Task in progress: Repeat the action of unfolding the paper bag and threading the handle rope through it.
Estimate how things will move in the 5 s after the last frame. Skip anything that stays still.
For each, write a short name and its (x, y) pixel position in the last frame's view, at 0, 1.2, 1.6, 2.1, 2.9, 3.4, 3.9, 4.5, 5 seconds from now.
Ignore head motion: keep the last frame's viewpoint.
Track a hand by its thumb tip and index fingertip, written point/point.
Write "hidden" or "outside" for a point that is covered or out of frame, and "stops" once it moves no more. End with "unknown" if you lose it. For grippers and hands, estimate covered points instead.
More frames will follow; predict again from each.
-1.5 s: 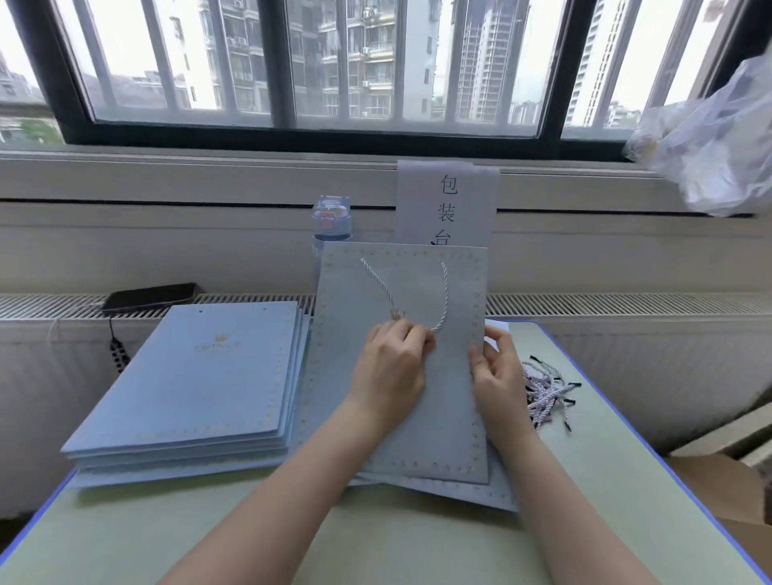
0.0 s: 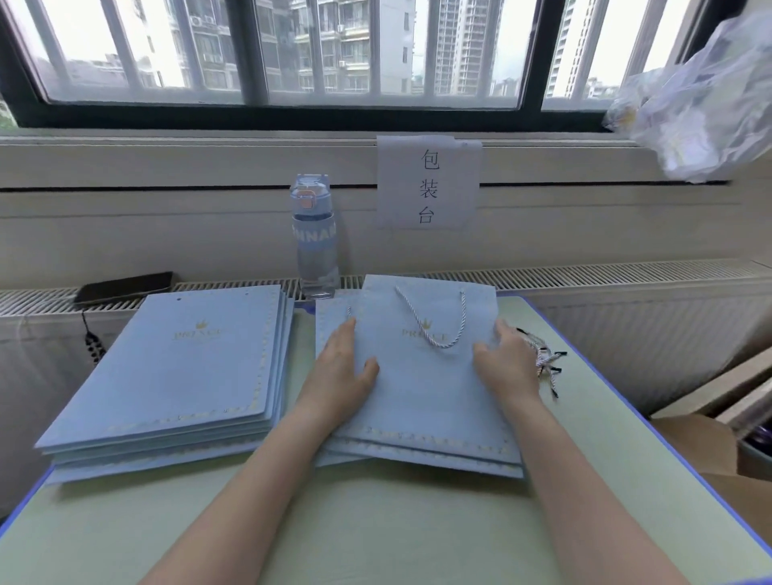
light blue paper bag with rope handles: (425, 368) (391, 348) (383, 350) (383, 352) (453, 363) stops
light blue paper bag: (335, 320) (394, 432) (393, 435) (392, 436) (451, 437) stops
light blue paper bag with gold crown: (181, 359) (181, 359) (181, 359) (181, 359) (181, 359) (178, 360) (255, 339) (374, 329) (377, 323)
left hand: (373, 355)/(352, 311) (351, 344)/(324, 310) (341, 348)/(312, 313) (339, 346)/(306, 313) (269, 346)/(225, 321) (256, 341)/(242, 361) (321, 320)/(313, 337) (411, 430)/(411, 371) (389, 387)/(405, 376)
right hand: (480, 345)/(479, 335) (428, 343)/(447, 309) (418, 347)/(430, 307) (419, 346)/(430, 310) (390, 344)/(387, 310) (366, 372)/(357, 345) (386, 335)/(385, 303) (475, 310)/(485, 290) (489, 308)/(493, 298)

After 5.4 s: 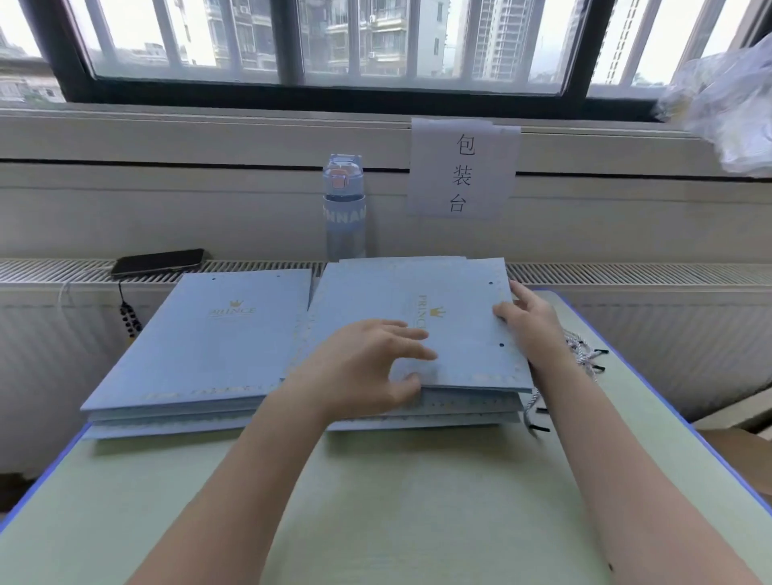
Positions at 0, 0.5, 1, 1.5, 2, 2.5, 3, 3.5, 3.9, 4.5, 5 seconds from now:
light blue paper bag with gold crown: (404, 323) (365, 332) (365, 332) (366, 330) (366, 330) (366, 330) (366, 330) (366, 330) (366, 330) (383, 321) (380, 321)
twisted handle rope with black tips: hidden hidden hidden (515, 354) (510, 270) (448, 275) (475, 292) (445, 341) (441, 342) (477, 384) (484, 406)
left hand: (423, 367)/(444, 348) (454, 431)/(475, 384) (456, 415)/(453, 359) (462, 397)/(450, 379) (459, 383)/(444, 335) (448, 341)/(447, 331) (405, 314)/(425, 309) (417, 322)/(422, 313) (420, 327)/(402, 320) (442, 421)/(438, 334) (438, 412)/(408, 330)
right hand: (497, 308)/(493, 283) (503, 305)/(492, 298) (531, 349)/(515, 349) (511, 369)/(514, 376) (529, 266)/(537, 266) (464, 290)/(461, 272) (486, 286)/(475, 259) (438, 317)/(430, 295) (443, 321)/(433, 316) (449, 355)/(435, 354) (431, 369)/(421, 373)

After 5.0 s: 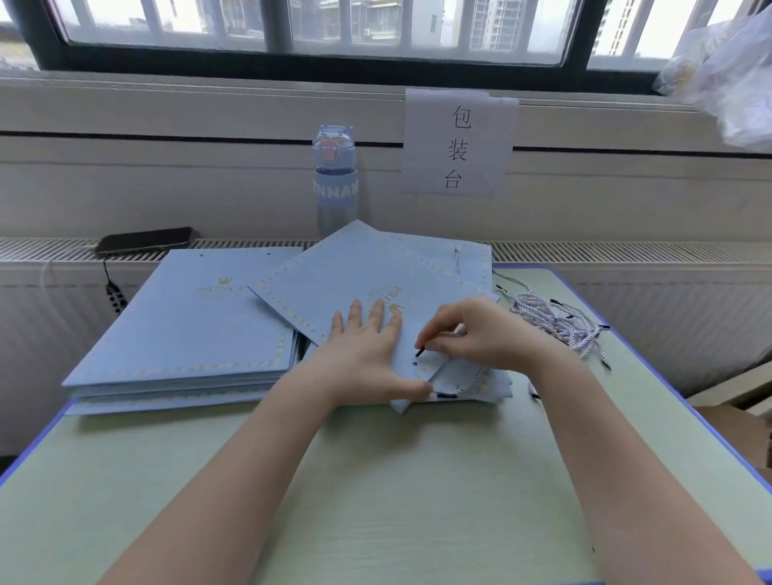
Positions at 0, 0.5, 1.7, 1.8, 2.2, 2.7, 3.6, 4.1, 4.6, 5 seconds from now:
light blue paper bag with gold crown: (372, 296) (371, 297) (353, 306) (353, 307) (355, 307) (350, 283) (349, 289) (329, 289) (316, 296) (312, 303)
twisted handle rope with black tips: (476, 380) (465, 385) (466, 340) (469, 338) (470, 333) (403, 257) (397, 275) (400, 289) (406, 285) (414, 279)
left hand: (431, 386)/(401, 306) (415, 373)/(403, 363) (317, 361)/(334, 365) (318, 361)/(336, 364) (322, 363)/(341, 360) (281, 320)/(296, 314) (285, 319)/(297, 312) (281, 318)/(293, 310) (267, 312)/(277, 322) (395, 356)/(385, 342)
right hand: (424, 343)/(413, 347) (405, 344)/(388, 345) (357, 344)/(337, 348) (360, 352)/(335, 345) (369, 352)/(338, 358) (352, 314)/(351, 309) (349, 335)/(349, 353) (404, 299)/(417, 277) (457, 273)/(454, 258) (432, 281)/(426, 271)

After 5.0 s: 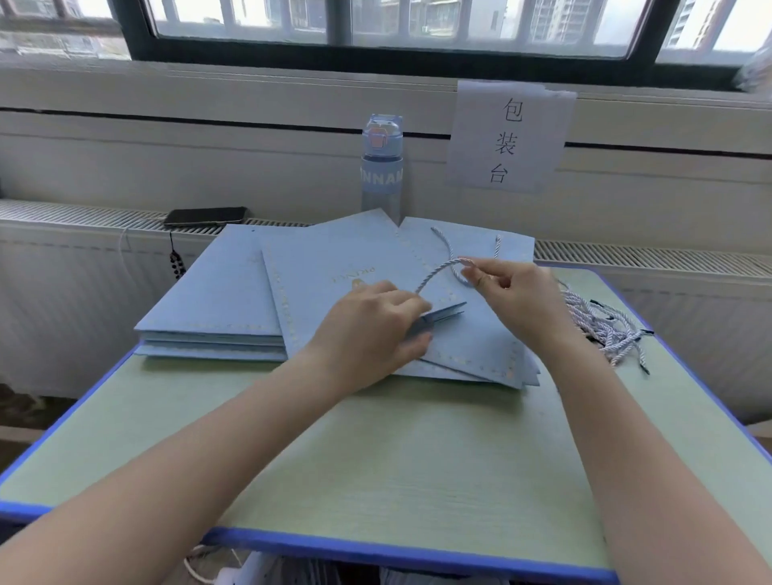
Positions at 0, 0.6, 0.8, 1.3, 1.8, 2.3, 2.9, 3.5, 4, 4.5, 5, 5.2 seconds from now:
light blue paper bag with gold crown: (350, 275) (350, 275) (346, 277) (369, 279) (369, 277) (373, 275) (364, 267) (368, 265) (357, 277) (346, 272) (340, 273) (339, 273)
twisted handle rope with black tips: (449, 263) (420, 287) (403, 284) (410, 283) (407, 284) (415, 287) (405, 253) (418, 311) (355, 284) (303, 245) (271, 255) (267, 260)
left hand: (424, 332)/(415, 320) (426, 324)/(414, 298) (411, 323)/(407, 303) (418, 355)/(424, 345) (425, 327)/(422, 329) (415, 306)/(419, 308) (402, 267)/(407, 264) (411, 281)/(405, 280) (339, 280)/(344, 274) (290, 241)/(294, 238) (251, 227)/(237, 228) (240, 225)/(233, 225)
right hand: (467, 265)/(462, 257) (449, 294)/(441, 286) (435, 310)/(426, 286) (432, 323)/(436, 311) (427, 316)/(428, 320) (436, 284)/(449, 316) (419, 280)/(437, 280) (447, 265)/(451, 268) (431, 325)/(419, 305) (431, 323)/(413, 306) (438, 320)/(413, 310) (436, 322)/(412, 312)

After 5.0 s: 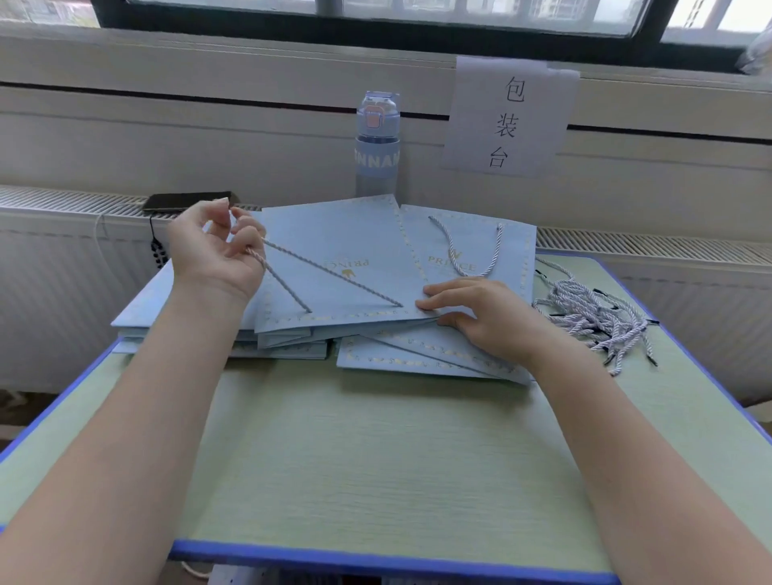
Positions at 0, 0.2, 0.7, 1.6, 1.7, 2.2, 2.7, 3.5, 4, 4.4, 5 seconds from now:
light blue paper bag with gold crown: (338, 263) (336, 263) (341, 259) (410, 203) (400, 205) (405, 224) (441, 250) (432, 258) (433, 258) (450, 266) (450, 266)
twisted handle rope with black tips: (263, 244) (258, 249) (271, 234) (477, 241) (483, 248) (506, 272) (520, 287) (523, 335) stops
twisted handle rope with black tips: hidden hidden hidden hidden hidden hidden hidden (544, 313) (570, 217) (435, 281) (421, 248)
left hand: (240, 212)/(225, 214) (228, 211)/(220, 210) (278, 193)/(293, 220) (368, 198)/(344, 172) (370, 198)/(336, 141) (430, 274)/(426, 209) (452, 343)/(466, 277) (426, 332)/(439, 296) (427, 319)/(423, 326) (449, 303)/(451, 291) (352, 232)/(357, 242)
right hand: (441, 312)/(416, 301) (440, 314)/(415, 304) (447, 306)/(422, 296) (486, 238)/(499, 230) (471, 272)/(462, 262) (432, 277)/(422, 240) (527, 229)/(557, 198) (541, 329)/(530, 328) (579, 200)/(570, 203) (430, 273)/(423, 266) (499, 244)/(487, 236)

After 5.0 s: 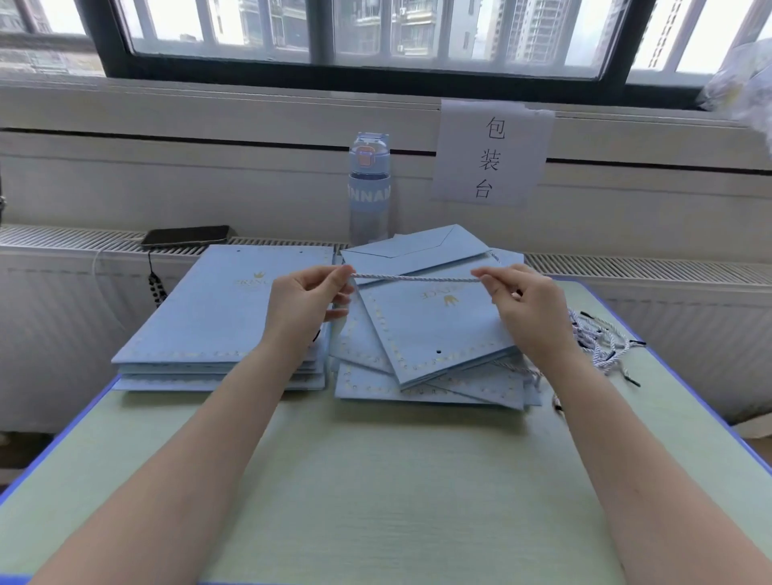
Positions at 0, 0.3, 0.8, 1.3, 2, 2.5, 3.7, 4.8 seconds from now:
light blue paper bag with gold crown: (440, 302) (440, 302) (440, 302) (440, 302) (433, 293) (434, 295) (434, 289) (431, 262)
twisted handle rope with black tips: (510, 362) (510, 362) (510, 362) (510, 362) hidden hidden hidden (432, 342)
twisted handle rope with black tips: (413, 279) (440, 277) (443, 275) (443, 300) (406, 283) (405, 282) (400, 283) (387, 265)
left hand: (346, 266)/(351, 275) (336, 275)/(351, 269) (333, 279)/(329, 277) (367, 289)/(375, 277) (431, 380)/(426, 328) (426, 378)/(420, 322) (410, 327)/(418, 327) (389, 282)/(397, 287)
right hand: (486, 273)/(474, 266) (542, 259)/(538, 262) (556, 263)/(553, 262) (478, 283)/(469, 275) (441, 322)/(427, 316) (441, 336)/(427, 337) (445, 323)/(418, 328) (423, 292)/(429, 294)

